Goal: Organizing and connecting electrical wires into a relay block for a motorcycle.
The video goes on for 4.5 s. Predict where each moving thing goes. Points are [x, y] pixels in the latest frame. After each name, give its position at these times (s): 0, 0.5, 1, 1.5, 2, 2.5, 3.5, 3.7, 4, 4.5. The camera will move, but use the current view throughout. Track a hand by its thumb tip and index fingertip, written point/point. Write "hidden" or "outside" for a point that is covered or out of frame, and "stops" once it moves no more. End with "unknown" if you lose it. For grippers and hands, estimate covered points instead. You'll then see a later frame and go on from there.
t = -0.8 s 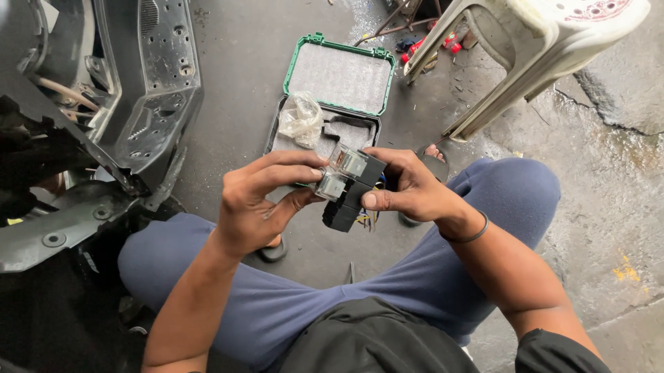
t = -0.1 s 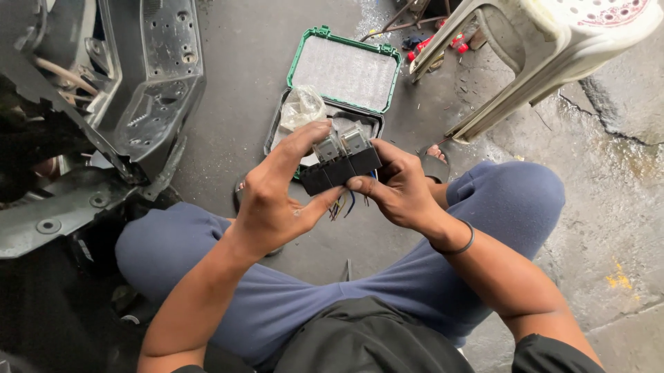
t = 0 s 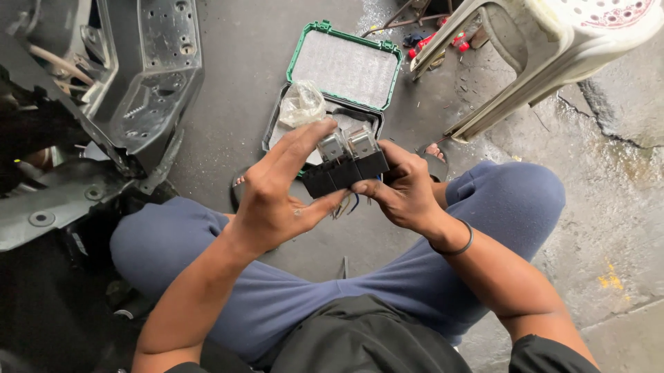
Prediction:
black relay block with clear relays and colored wires: [345, 169] [347, 177] [346, 181] [336, 155] [362, 118] [365, 120] [374, 131] [377, 130] [383, 130] [377, 134]
left hand: [345, 181]/[327, 127] [346, 187]/[325, 138] [347, 190]/[327, 146] [335, 172]/[323, 122] [328, 156]/[324, 158] [345, 157]/[331, 172] [332, 154]/[336, 157] [332, 153]/[323, 177] [318, 141]/[328, 169] [338, 168]/[342, 171]
right hand: [356, 184]/[357, 161] [359, 192]/[368, 184] [358, 196]/[361, 187] [360, 172]/[342, 140] [370, 120]/[366, 113] [357, 139]/[375, 112] [383, 129]/[376, 113] [388, 127]/[383, 115] [398, 126]/[385, 122] [392, 129]/[383, 119]

